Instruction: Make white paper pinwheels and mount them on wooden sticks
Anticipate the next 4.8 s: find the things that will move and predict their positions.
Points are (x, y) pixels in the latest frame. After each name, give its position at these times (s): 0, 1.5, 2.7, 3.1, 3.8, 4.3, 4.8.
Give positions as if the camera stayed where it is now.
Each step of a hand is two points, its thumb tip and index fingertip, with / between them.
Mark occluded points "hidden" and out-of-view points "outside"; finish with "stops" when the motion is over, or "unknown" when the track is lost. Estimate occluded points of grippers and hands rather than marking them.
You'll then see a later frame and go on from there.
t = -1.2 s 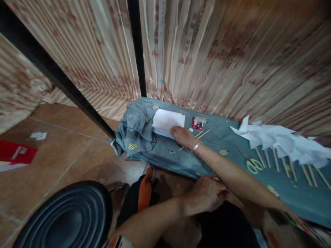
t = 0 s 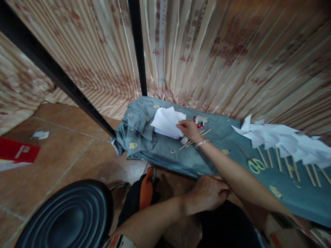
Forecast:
white square paper sheet: (168, 122) (225, 156) (215, 155) (214, 155) (214, 155) (219, 156) (216, 156)
left hand: (227, 192)/(233, 198) (217, 165)/(216, 163) (218, 178)/(224, 168) (216, 179)/(222, 166) (214, 178)/(219, 165) (206, 176)/(214, 164) (192, 176)/(199, 164)
right hand: (175, 125)/(179, 130) (242, 166)/(238, 165) (227, 153)/(225, 155) (226, 153)/(225, 154) (225, 155)/(226, 149) (237, 164)/(242, 155) (244, 165)/(238, 157)

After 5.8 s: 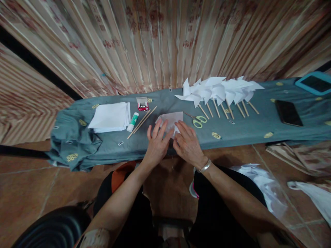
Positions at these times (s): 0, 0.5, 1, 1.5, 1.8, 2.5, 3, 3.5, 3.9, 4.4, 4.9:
white square paper sheet: (170, 124) (166, 135) (162, 136) (161, 136) (161, 137) (160, 138) (161, 137) (161, 137) (161, 137) (162, 137) (160, 135)
left hand: (167, 139)/(174, 131) (161, 145)/(165, 144) (156, 147)/(159, 146) (151, 142)/(151, 147) (151, 142)/(150, 149) (150, 140)/(150, 143) (151, 140)/(150, 143) (151, 140)/(150, 143) (151, 139)/(150, 134) (154, 140)/(159, 135) (158, 141)/(159, 136)
right hand: (175, 140)/(172, 138) (177, 149)/(170, 138) (175, 144)/(173, 145) (169, 134)/(174, 138) (172, 135)/(177, 139) (172, 133)/(176, 136) (172, 133)/(175, 136) (172, 133)/(175, 136) (172, 133)/(175, 136) (172, 132)/(174, 134) (161, 139)/(162, 129)

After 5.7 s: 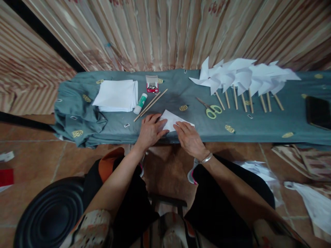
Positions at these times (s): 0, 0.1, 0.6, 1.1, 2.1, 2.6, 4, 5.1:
white square paper sheet: (170, 123) (170, 123) (169, 123) (169, 123) (168, 123) (167, 123) (169, 110) (167, 112)
left hand: (168, 131)/(167, 122) (166, 131)/(166, 122) (162, 136)/(165, 131) (163, 132)/(166, 132) (151, 131)/(154, 133) (144, 131)/(146, 126) (155, 114)/(157, 121) (156, 115)/(154, 115)
right hand: (178, 134)/(172, 126) (179, 134)/(172, 126) (178, 133)/(173, 126) (178, 132)/(173, 126) (177, 132)/(173, 126) (178, 128)/(176, 118) (190, 112)/(190, 103) (213, 110)/(208, 104)

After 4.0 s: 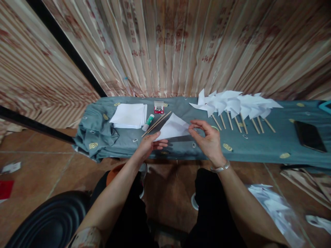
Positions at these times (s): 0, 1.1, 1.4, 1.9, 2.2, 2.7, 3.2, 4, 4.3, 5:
white square paper sheet: (173, 128) (171, 129) (172, 126) (168, 120) (161, 101) (159, 107) (157, 108) (160, 109) stops
green-handled scissors: (213, 129) (207, 128) (206, 130) (198, 129) (189, 132) (180, 137) (180, 141) (177, 142) stops
left hand: (162, 131)/(163, 137) (163, 131)/(160, 132) (161, 129)/(159, 128) (155, 124)/(153, 124) (150, 109)/(146, 108) (148, 113)/(146, 113) (146, 113)/(144, 114) (149, 114)/(148, 115) stops
right hand: (190, 130)/(190, 123) (211, 129)/(207, 124) (210, 133)/(211, 131) (198, 132)/(198, 129) (189, 134)/(188, 133) (182, 140)/(180, 138) (181, 144)/(174, 140) (177, 147)/(171, 141) stops

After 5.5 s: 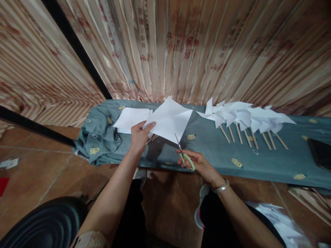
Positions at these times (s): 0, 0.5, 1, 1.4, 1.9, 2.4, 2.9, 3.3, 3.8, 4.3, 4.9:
white square paper sheet: (169, 121) (170, 120) (171, 122) (171, 122) (172, 122) (175, 122) (175, 123) (175, 123) (177, 126) (178, 126) (182, 129)
green-handled scissors: (182, 153) (182, 153) (182, 152) (182, 153) (183, 151) (185, 151) (186, 152) (186, 152) (187, 152) (188, 150) (189, 150)
left hand: (157, 123)/(155, 123) (158, 123)/(154, 120) (157, 123)/(153, 121) (157, 123)/(153, 120) (157, 123)/(153, 119) (159, 122)/(156, 118) (160, 122)/(157, 118) (160, 122)/(156, 118) (164, 124)/(160, 120) (165, 124)/(162, 122) (167, 126)/(165, 123)
right hand: (182, 164)/(176, 152) (182, 163)/(176, 153) (182, 162)/(176, 152) (182, 162)/(176, 152) (181, 162)/(176, 151) (184, 161)/(179, 151) (184, 162)/(180, 152) (183, 162)/(180, 152) (185, 161)/(181, 151) (186, 160)/(182, 149) (187, 159)/(185, 154)

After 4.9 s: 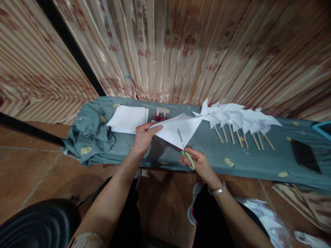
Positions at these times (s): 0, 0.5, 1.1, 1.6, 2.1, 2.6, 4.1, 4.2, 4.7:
white square paper sheet: (178, 130) (178, 129) (178, 129) (178, 129) (179, 129) (179, 129) (179, 147) (183, 142) (188, 133)
green-handled scissors: (185, 150) (184, 150) (185, 150) (184, 151) (184, 150) (184, 150) (201, 147) (204, 144) (204, 138)
left hand: (163, 127)/(161, 123) (164, 128)/(161, 124) (165, 128)/(162, 124) (164, 127)/(161, 125) (166, 129)/(163, 125) (166, 129)/(163, 126) (173, 138)/(170, 130) (171, 133)/(168, 123) (191, 151)/(185, 136)
right hand: (182, 159)/(180, 154) (181, 160)/(180, 154) (182, 159)/(180, 155) (182, 159)/(180, 154) (183, 157)/(179, 154) (182, 157)/(181, 155) (194, 146)/(197, 139) (196, 144)/(200, 137) (194, 140)/(200, 134)

